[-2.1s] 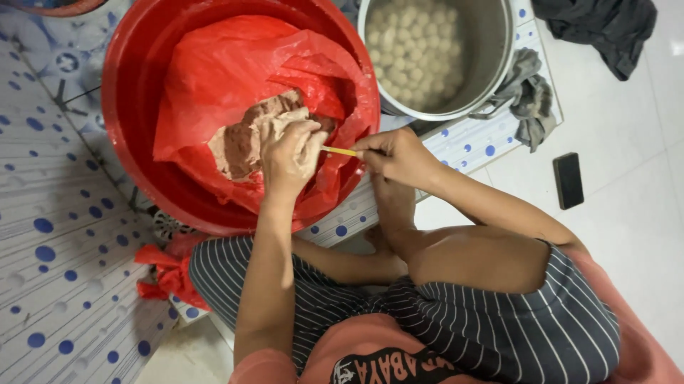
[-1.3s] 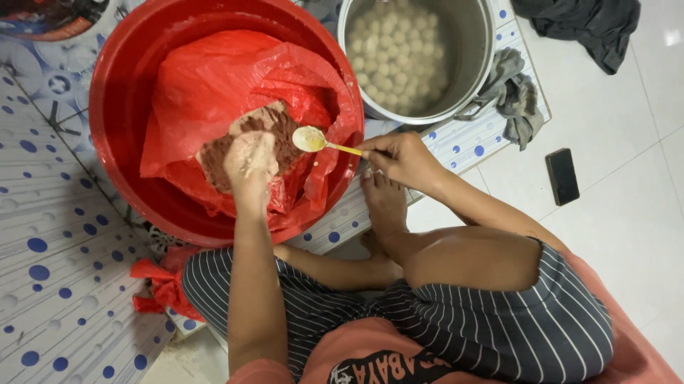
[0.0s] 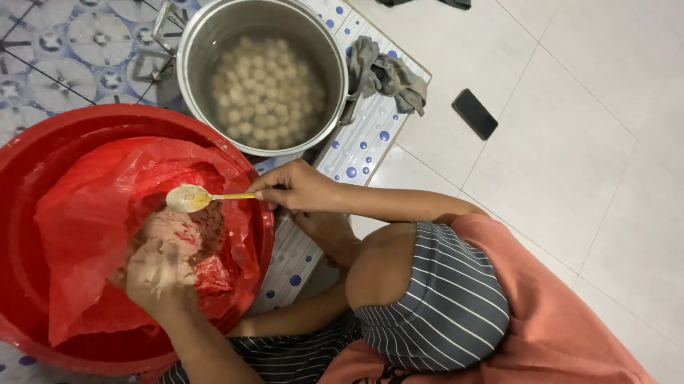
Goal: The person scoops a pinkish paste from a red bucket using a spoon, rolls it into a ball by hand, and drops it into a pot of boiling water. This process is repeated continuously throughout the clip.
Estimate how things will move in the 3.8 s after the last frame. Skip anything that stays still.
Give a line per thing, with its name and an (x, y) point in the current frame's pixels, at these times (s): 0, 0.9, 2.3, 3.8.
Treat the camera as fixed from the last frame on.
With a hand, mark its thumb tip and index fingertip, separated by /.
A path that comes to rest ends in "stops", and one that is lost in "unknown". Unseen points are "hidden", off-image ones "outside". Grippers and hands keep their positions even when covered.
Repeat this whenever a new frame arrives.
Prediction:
yellow-handled spoon: (214, 197) (187, 211) (224, 182) (237, 237)
pinkish paste ball: hidden (170, 238) (192, 182) hidden
left hand: (124, 239)/(140, 240) (196, 215)/(189, 229) (194, 221)/(185, 229) (159, 235)/(159, 243)
right hand: (256, 194)/(246, 193) (231, 206)/(217, 205) (262, 179)/(257, 181) (262, 228)/(257, 229)

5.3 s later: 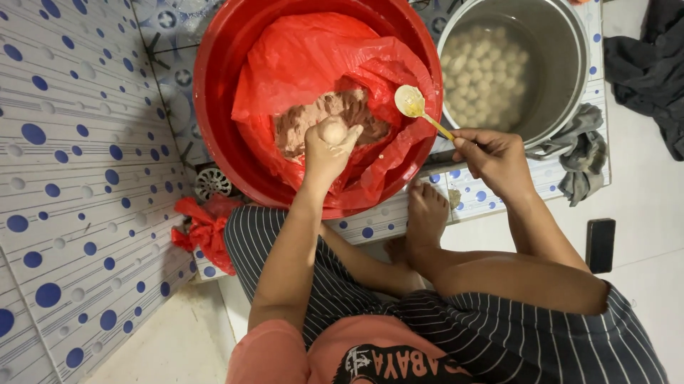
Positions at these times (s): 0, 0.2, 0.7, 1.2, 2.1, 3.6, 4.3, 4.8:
yellow-handled spoon: (427, 117) (428, 117) (429, 116) (399, 116) (406, 129) (366, 151) (357, 160) (397, 134)
pinkish paste ball: (333, 132) (336, 127) (333, 134) (337, 130) (387, 114) hidden hidden hidden
left hand: (363, 130)/(350, 137) (368, 130)/(351, 132) (362, 132)/(351, 139) (367, 135)/(355, 119) (352, 131)/(348, 133) (326, 104)/(322, 117) (315, 110)/(339, 113) (342, 131)/(340, 126)
right hand: (458, 144)/(452, 133) (459, 143)/(453, 132) (459, 143)/(453, 132) (432, 143)/(424, 135) (438, 149)/(431, 143) (385, 168)/(379, 160) (401, 180)/(387, 170) (434, 164)/(420, 150)

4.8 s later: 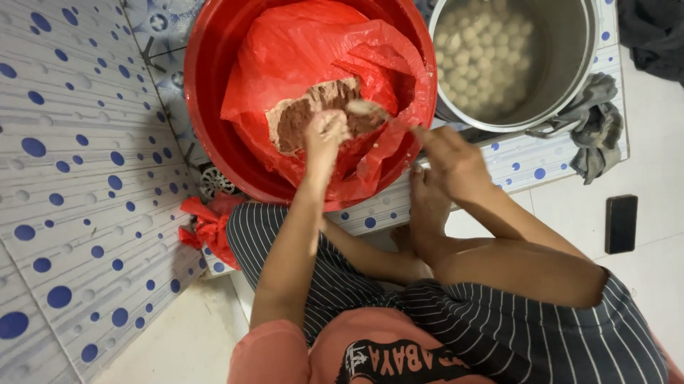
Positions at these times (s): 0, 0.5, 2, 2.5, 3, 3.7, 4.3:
yellow-handled spoon: (388, 117) (408, 124) (411, 133) (407, 132) stops
left hand: (337, 118)/(335, 113) (309, 118)/(303, 105) (301, 95)/(304, 98) (347, 104)/(323, 108) (353, 106)/(341, 98) (346, 109)/(341, 110) (328, 104)/(331, 106)
right hand: (428, 146)/(412, 132) (444, 146)/(434, 140) (440, 149)/(431, 141) (434, 149)/(425, 142) stops

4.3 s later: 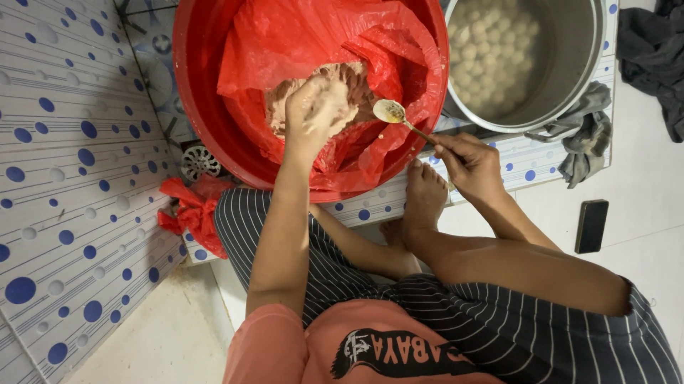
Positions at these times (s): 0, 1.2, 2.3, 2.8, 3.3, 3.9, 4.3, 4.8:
yellow-handled spoon: (409, 125) (407, 126) (377, 95) (372, 115) (490, 67) (443, 82) (383, 125) (398, 128)
pinkish paste ball: hidden hidden (337, 104) (345, 106) (474, 46) hidden hidden hidden
left hand: (333, 89)/(336, 92) (329, 84)/(328, 97) (367, 102)/(354, 102) (357, 112)/(355, 107) (348, 99)/(341, 102) (355, 93)/(330, 99) (371, 97)/(366, 87) (340, 87)/(335, 82)
right hand: (437, 145)/(429, 135) (435, 145)/(427, 137) (428, 125)/(414, 117) (406, 134)/(394, 129) (506, 93)/(502, 83) (468, 105)/(464, 105) (411, 141)/(402, 134) (426, 147)/(418, 136)

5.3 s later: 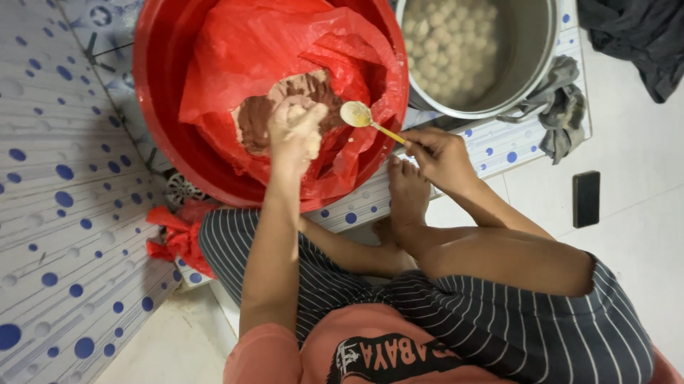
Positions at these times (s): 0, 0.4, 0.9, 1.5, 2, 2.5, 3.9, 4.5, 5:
yellow-handled spoon: (376, 126) (378, 121) (375, 123) (375, 122) (374, 122) (374, 122) (375, 120) (334, 105) (327, 115)
pinkish paste ball: hidden hidden (295, 125) (294, 124) (290, 121) (285, 118) (289, 123) (299, 118) (302, 111)
left hand: (319, 103)/(311, 104) (312, 105)/(311, 120) (320, 114)/(310, 124) (323, 118)/(312, 116) (316, 110)/(309, 108) (321, 113)/(301, 129) (316, 113)/(307, 122) (331, 115)/(316, 111) (323, 115)/(317, 111)
right hand: (406, 139)/(398, 134) (407, 138)/(399, 132) (406, 139)/(398, 133) (406, 139)/(398, 133) (406, 139)/(398, 133) (407, 140)/(399, 134) (406, 138)/(398, 132) (384, 131)/(372, 124) (368, 134)/(356, 128)

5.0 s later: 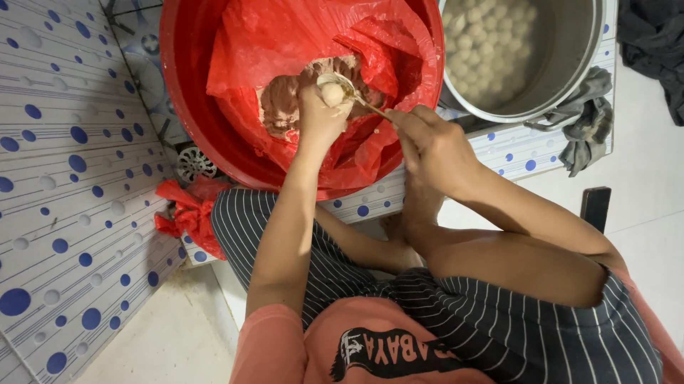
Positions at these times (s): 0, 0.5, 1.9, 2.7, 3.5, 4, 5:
yellow-handled spoon: (361, 101) (458, 65) (500, 54) (503, 61) (501, 56) stops
pinkish paste ball: (332, 95) (439, 37) hidden hidden hidden hidden hidden
left hand: (351, 101)/(346, 97) (337, 94)/(334, 86) (342, 98)/(323, 83) (342, 82)/(346, 101) (355, 101)/(348, 95) (337, 94)/(337, 104) (353, 103)/(341, 98)
right hand: (401, 125)/(390, 118) (484, 93)/(476, 86) (520, 76)/(517, 70) (530, 88)/(517, 73) (525, 86)/(518, 76) stops

